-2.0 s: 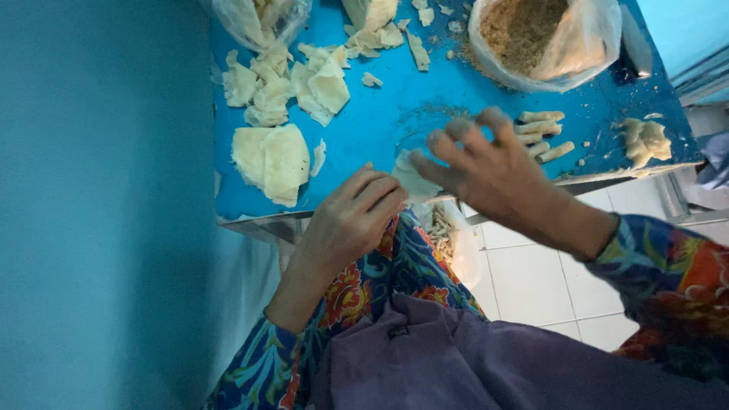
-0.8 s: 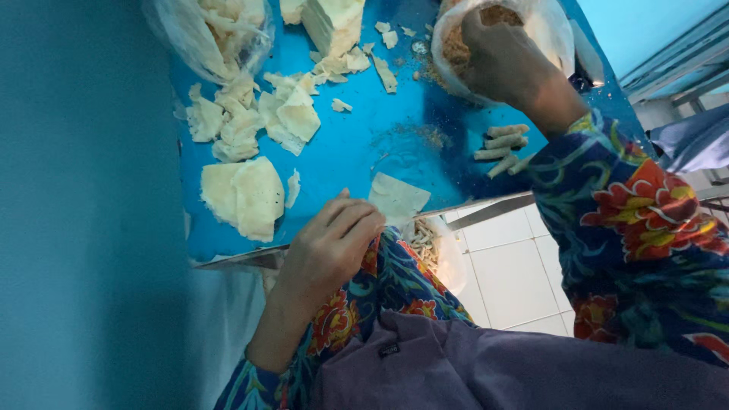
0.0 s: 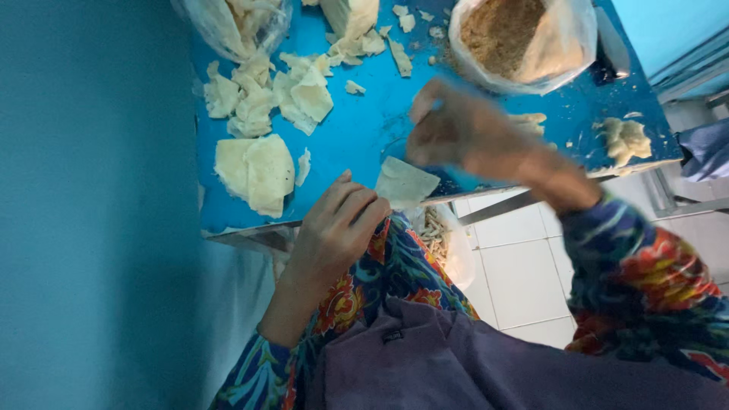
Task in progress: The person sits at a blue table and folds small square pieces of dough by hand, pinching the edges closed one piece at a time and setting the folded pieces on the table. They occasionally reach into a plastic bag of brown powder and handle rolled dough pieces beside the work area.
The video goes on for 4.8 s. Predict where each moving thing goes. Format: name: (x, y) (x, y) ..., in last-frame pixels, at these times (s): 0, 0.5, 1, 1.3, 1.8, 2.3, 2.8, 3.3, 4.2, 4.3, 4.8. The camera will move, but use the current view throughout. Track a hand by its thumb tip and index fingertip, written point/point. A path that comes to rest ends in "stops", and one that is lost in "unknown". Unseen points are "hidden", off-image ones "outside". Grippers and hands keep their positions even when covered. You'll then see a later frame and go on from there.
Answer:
thin dough wrapper: (404, 183) (400, 184) (404, 179) (401, 174) (395, 166) (396, 170) (397, 172) (398, 179) (431, 154) (492, 142) hidden
thin dough wrapper: (270, 173) (270, 173) (270, 173) (270, 173) (270, 173) (270, 173) (270, 173) (270, 173) (273, 159) (272, 156) (346, 152)
left hand: (386, 214)/(385, 203) (375, 212)/(379, 208) (378, 204)/(387, 202) (384, 200)/(390, 190) (392, 187)/(395, 179) (393, 192)/(394, 188) (387, 171)/(386, 179) (385, 183)/(384, 181) (287, 177)/(274, 183) (278, 170)/(269, 175) (307, 132)/(331, 129)
right hand: (424, 157)/(429, 127) (424, 193)/(416, 174) (442, 174)/(427, 143) (438, 184)/(421, 141) (414, 190)/(392, 144) (420, 185)/(402, 145) (406, 169)/(388, 122) (415, 183)/(395, 142) (429, 159)/(449, 100) (492, 149)/(528, 93) (469, 170)/(511, 95)

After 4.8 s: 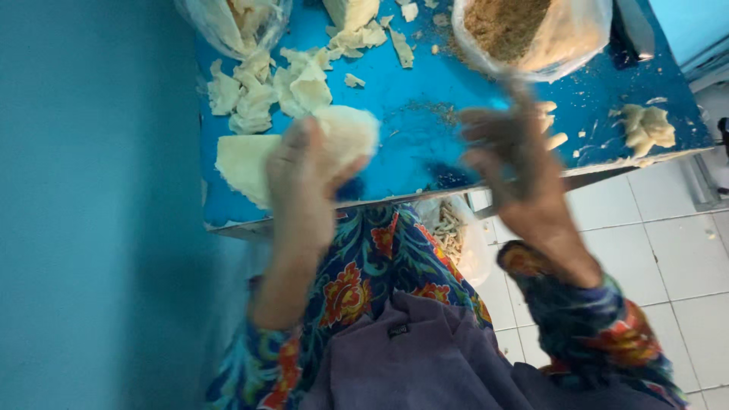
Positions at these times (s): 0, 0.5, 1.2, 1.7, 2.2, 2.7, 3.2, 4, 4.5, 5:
thin dough wrapper: (341, 139) (411, 154) (413, 160) (413, 167) (414, 165) (416, 165) (413, 167) (411, 166) (412, 163) (408, 157)
left hand: (305, 121)/(331, 118) (383, 140)/(409, 141) (406, 199)/(406, 175) (401, 209)/(409, 186) (400, 208)/(410, 185) (398, 208)/(407, 187) (393, 189)/(377, 178) (391, 184)/(381, 182) (401, 191)/(405, 176) (397, 189)/(406, 170)
right hand: (472, 159)/(515, 79) (447, 146)/(472, 79) (480, 134)/(445, 108) (440, 143)/(401, 122) (485, 150)/(450, 133) (494, 33)/(488, 14) (498, 23)/outside (449, 173)/(429, 137) (448, 168)/(428, 130) (428, 199)/(417, 125)

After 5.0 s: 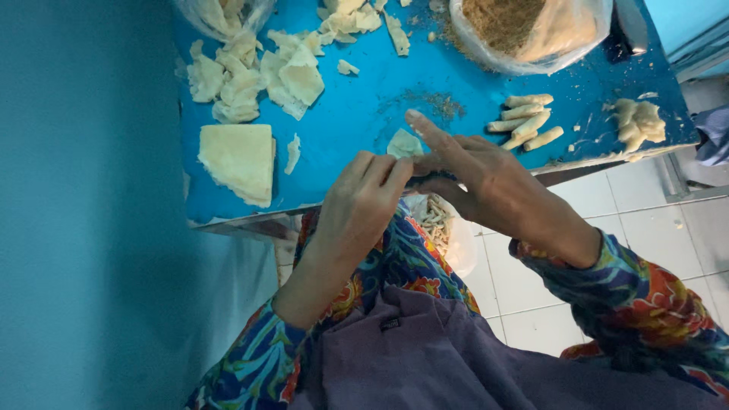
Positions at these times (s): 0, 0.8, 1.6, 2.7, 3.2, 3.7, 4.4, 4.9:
thin dough wrapper: (406, 150) (403, 145) (405, 154) (400, 134) (504, 126) hidden hidden hidden
thin dough wrapper: hidden hidden hidden hidden (243, 155) (422, 153) (407, 163) (403, 167)
left hand: (392, 183)/(402, 163) (394, 175)/(398, 162) (386, 166)/(389, 152) (232, 140)/(231, 135) (219, 133)/(215, 138) (406, 131)/(406, 123) (387, 205)/(388, 178) (385, 207)/(385, 183)
right hand: (425, 193)/(418, 117) (420, 167)/(401, 105) (420, 159)/(405, 84) (456, 148)/(469, 76) (508, 115)/(516, 57) (439, 152)/(463, 64) (626, 165)/(595, 133) (608, 179)/(579, 143)

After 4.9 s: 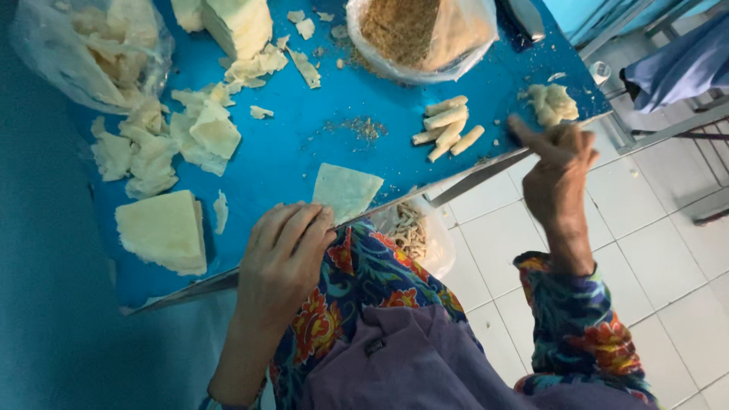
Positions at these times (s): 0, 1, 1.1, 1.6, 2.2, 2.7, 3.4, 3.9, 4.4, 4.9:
left hand: (336, 235)/(329, 212) (332, 229)/(330, 211) (331, 229)/(331, 211) (333, 228)/(333, 209) (337, 226)/(332, 210) (336, 220)/(330, 213) (336, 222)/(331, 213) (337, 222)/(328, 216) (326, 221)/(328, 217) (340, 219)/(337, 204)
right hand: (544, 158)/(509, 131) (375, 179)/(325, 167) (367, 174)/(321, 160) (392, 182)/(346, 187) (394, 191)/(366, 166) (412, 13)/outside (393, 44)/outside (356, 154)/(351, 119) (378, 184)/(358, 146) (382, 183)/(354, 150)

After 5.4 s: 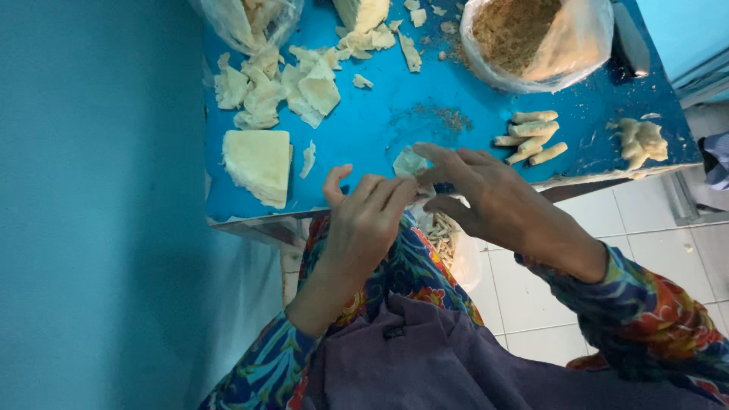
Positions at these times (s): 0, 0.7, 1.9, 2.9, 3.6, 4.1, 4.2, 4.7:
thin dough wrapper: (411, 169) (410, 162) hidden (496, 182) (551, 180) hidden hidden hidden
bunch of rolled dough pieces: (532, 137) (532, 137) (532, 137) (532, 137) (532, 137) (543, 152) (545, 149) (571, 140)
left hand: (398, 191)/(411, 177) (402, 181)/(405, 179) (412, 184)/(398, 155) (238, 166)/(229, 148) (497, 146)/(508, 113) (515, 157)/(526, 118) (512, 155)/(531, 116) (574, 157)/(566, 116)
right hand: (428, 202)/(419, 148) (431, 179)/(418, 137) (434, 188)/(419, 141) (516, 175)/(498, 138) (572, 169)/(565, 145) (562, 164)/(583, 139) (559, 164)/(583, 136) (599, 166)/(604, 141)

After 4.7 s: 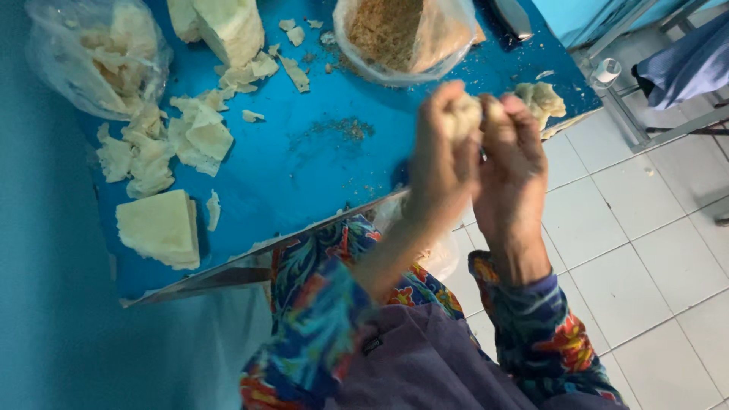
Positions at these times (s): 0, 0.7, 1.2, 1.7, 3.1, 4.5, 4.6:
thin stack of dough wrappers: (161, 228) (161, 228) (161, 228) (161, 228) (340, 181) (258, 182) (261, 188)
bunch of rolled dough pieces: (467, 117) (455, 261) hidden hidden hidden hidden hidden
left hand: (480, 130)/(460, 94) (477, 306)/(475, 284) (277, 340)/(264, 338) unknown
right hand: (505, 134)/(506, 107) (465, 232)/(451, 232) (437, 222)/(440, 215) (455, 254)/(450, 248) (336, 167)/(309, 138) (308, 171)/(304, 131) (307, 164)/(305, 130)

